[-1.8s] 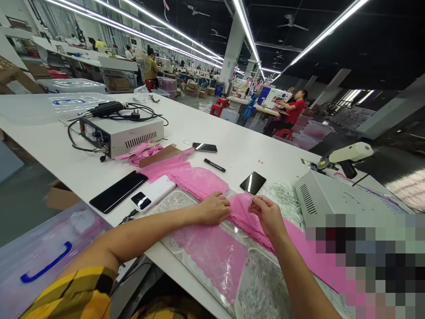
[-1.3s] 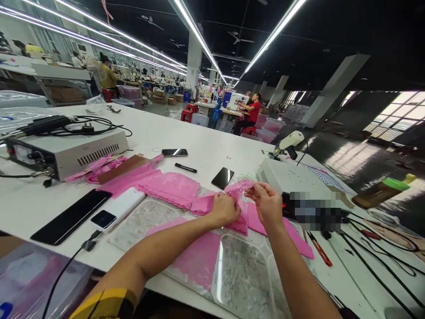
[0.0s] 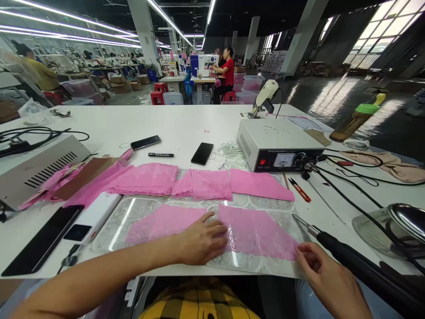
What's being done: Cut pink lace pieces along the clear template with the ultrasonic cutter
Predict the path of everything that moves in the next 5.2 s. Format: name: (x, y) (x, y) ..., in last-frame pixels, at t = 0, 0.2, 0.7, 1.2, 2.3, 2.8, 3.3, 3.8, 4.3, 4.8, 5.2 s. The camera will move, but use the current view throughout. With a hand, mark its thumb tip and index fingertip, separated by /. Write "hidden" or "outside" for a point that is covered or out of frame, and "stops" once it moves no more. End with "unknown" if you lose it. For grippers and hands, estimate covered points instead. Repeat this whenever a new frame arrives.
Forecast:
plain pink fabric piece: (259, 184) (259, 184) (257, 184) (259, 183) (252, 232) (253, 231) (256, 226) (257, 225) (258, 225) (248, 224) (177, 218)
left hand: (225, 250)/(225, 246) (228, 215)/(229, 216) (240, 188)/(240, 181) (247, 182)/(245, 177) (228, 247)/(224, 245) (228, 246)/(222, 241) (260, 256)/(255, 253) (258, 253)/(255, 253) (256, 249)/(256, 252) (246, 229)/(244, 236) (174, 195)/(178, 219)
right hand: (296, 251)/(298, 254) (289, 228)/(289, 227) (278, 195)/(275, 196) (257, 193)/(258, 189) (276, 257)/(266, 252) (277, 255)/(269, 254) (274, 257)/(266, 253) (276, 255)/(268, 253) (274, 256)/(268, 251) (267, 219)/(255, 215) (163, 226)/(157, 230)

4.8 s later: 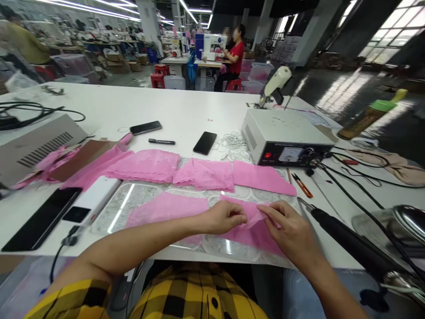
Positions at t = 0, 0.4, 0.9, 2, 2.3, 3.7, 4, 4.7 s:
plain pink fabric piece: (249, 215) (179, 206) (178, 218) (173, 209) stops
plain pink fabric piece: (256, 236) (256, 236) (256, 236) (256, 223) (256, 223) (251, 223) (251, 222) (255, 224)
left hand: (248, 220)/(245, 227) (176, 183)/(179, 207) (168, 210)/(166, 216) (226, 225)/(233, 216) (228, 225)/(237, 210) (227, 226)/(234, 207) (229, 225)/(234, 205) (257, 238)/(272, 231)
right hand: (270, 212)/(257, 208) (164, 213)/(158, 217) (209, 224)/(209, 225) (284, 214)/(283, 217) (273, 211)/(269, 212) (270, 202)/(268, 207) (277, 204)/(273, 205) (321, 236)/(330, 229)

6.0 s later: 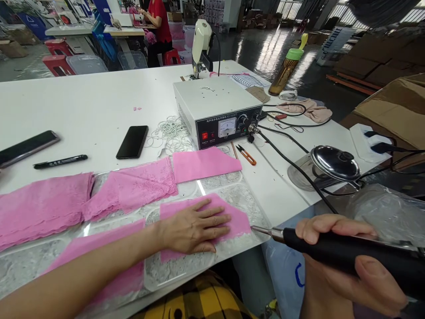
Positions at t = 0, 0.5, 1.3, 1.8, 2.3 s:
black handheld ultrasonic cutter: (349, 253) (344, 252) hidden hidden outside
left hand: (217, 253)/(231, 230) (217, 253)/(231, 231) (218, 252)/(231, 232) (149, 251)/(178, 247) (153, 253)/(177, 249)

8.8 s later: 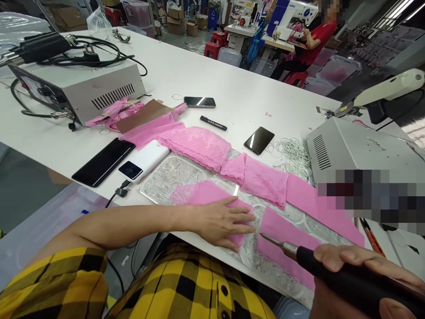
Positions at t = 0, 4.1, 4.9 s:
left hand: (237, 247)/(254, 232) (199, 222)/(214, 209) (160, 196)/(181, 195)

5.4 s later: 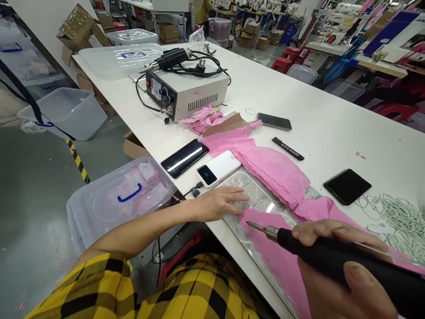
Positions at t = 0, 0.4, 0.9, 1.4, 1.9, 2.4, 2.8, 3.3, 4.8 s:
black handheld ultrasonic cutter: (339, 260) (322, 247) (320, 247) (313, 245) (310, 248) (318, 250) (331, 245) (324, 242) (323, 244)
right hand: (348, 265)/(340, 240) (325, 250)/(319, 227) (323, 253)/(317, 230) (315, 248)/(311, 230) (308, 247)/(307, 236) (306, 241)/(306, 232) (326, 241)/(325, 225) (317, 231)/(320, 219) (316, 234)/(315, 224)

